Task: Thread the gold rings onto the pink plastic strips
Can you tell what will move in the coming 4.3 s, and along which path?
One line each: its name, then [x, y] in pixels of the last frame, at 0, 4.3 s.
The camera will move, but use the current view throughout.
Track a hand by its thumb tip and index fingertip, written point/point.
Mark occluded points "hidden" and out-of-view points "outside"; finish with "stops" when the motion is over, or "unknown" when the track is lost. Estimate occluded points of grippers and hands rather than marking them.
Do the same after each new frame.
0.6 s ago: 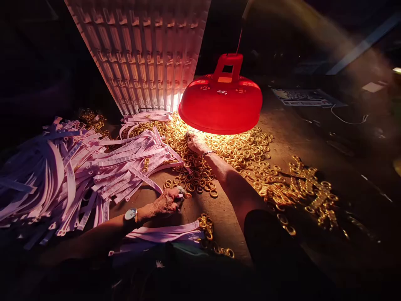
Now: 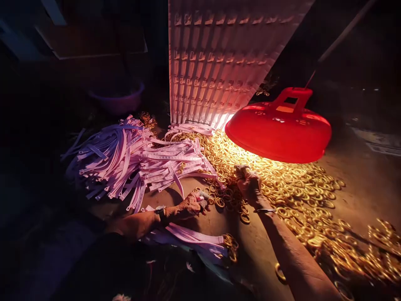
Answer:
pink plastic strip: [200, 199] [219, 200]
gold ring: [240, 172] [238, 206]
left hand: [215, 207]/[211, 202] [233, 206]/[226, 207]
right hand: [235, 171]/[233, 172] [235, 204]/[232, 207]

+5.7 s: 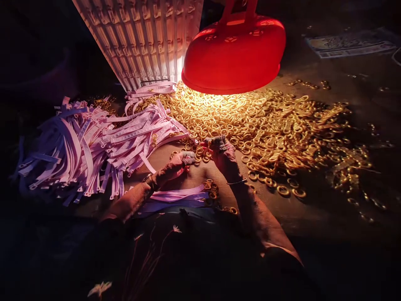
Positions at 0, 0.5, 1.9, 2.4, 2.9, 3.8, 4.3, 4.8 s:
pink plastic strip: [186, 159] [181, 159] [188, 163] [175, 191] [182, 208] [165, 188] [171, 186] [171, 186]
gold ring: [204, 144] [197, 159] [196, 159] [194, 180] [200, 184] [210, 190] hidden hidden
left hand: [197, 160]/[195, 159] [193, 163]/[191, 158] [198, 162]/[193, 163] [194, 180]/[187, 185] [200, 200]/[192, 201] [209, 198]/[203, 200] [171, 167]/[170, 166] [160, 139]/[156, 138]
right hand: [211, 141]/[209, 144] [198, 155]/[199, 158] [195, 152]/[200, 161] [192, 185]/[196, 183] unknown

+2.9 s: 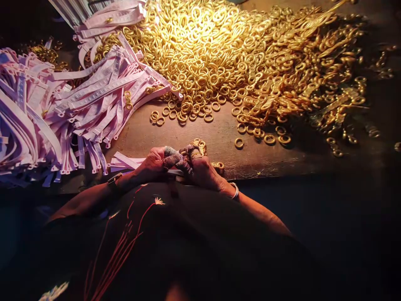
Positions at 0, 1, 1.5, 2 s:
pink plastic strip: [169, 170] [150, 153] [158, 151] [158, 151]
gold ring: [186, 143] [198, 148] hidden hidden
left hand: [185, 159]/[179, 161] [197, 156]/[191, 159] [153, 130]/[152, 129] [135, 97]/[130, 97]

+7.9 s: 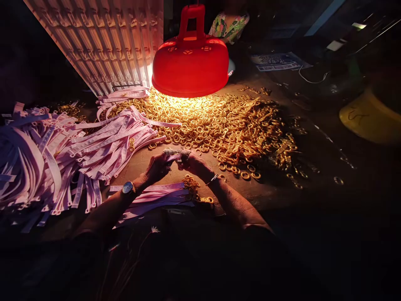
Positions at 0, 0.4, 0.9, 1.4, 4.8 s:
pink plastic strip: [170, 158] [168, 158] [163, 161] [160, 169] [148, 187]
gold ring: [183, 156] [177, 155] [172, 162] hidden hidden
left hand: [172, 159]/[176, 155] [174, 160]/[171, 166] [174, 163]/[170, 166] [169, 145]/[172, 151] [138, 136]/[138, 133]
right hand: [177, 154]/[179, 157] [175, 160]/[178, 162] [171, 163]/[175, 163] unknown

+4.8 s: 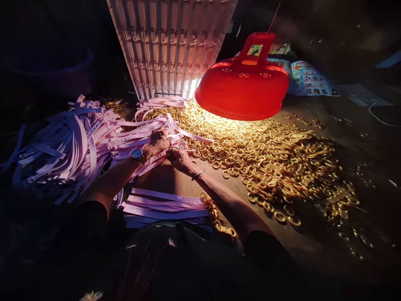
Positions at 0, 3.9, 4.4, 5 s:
pink plastic strip: [157, 152] hidden hidden [193, 173]
right hand: [169, 157]/[170, 159] [202, 168]/[199, 164] unknown

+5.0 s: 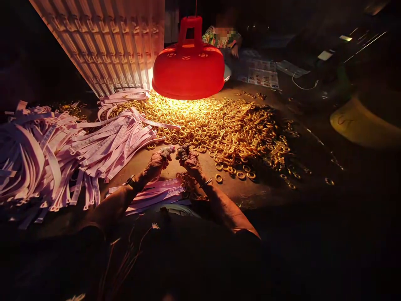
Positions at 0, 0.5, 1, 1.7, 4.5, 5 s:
pink plastic strip: [164, 157] [168, 157] [168, 160] [153, 196] [158, 180] [158, 180]
gold ring: [179, 153] [177, 153] [177, 153] [178, 178] hidden hidden
left hand: [174, 151]/[173, 154] [175, 153]/[175, 156] [180, 156]/[173, 159] [178, 183]/[170, 187] [172, 162]/[167, 163] [170, 154]/[169, 159]
right hand: [178, 148]/[174, 156] [178, 148]/[178, 155] [174, 145]/[179, 152] [171, 186]/[175, 182] [175, 133]/[178, 134] unknown

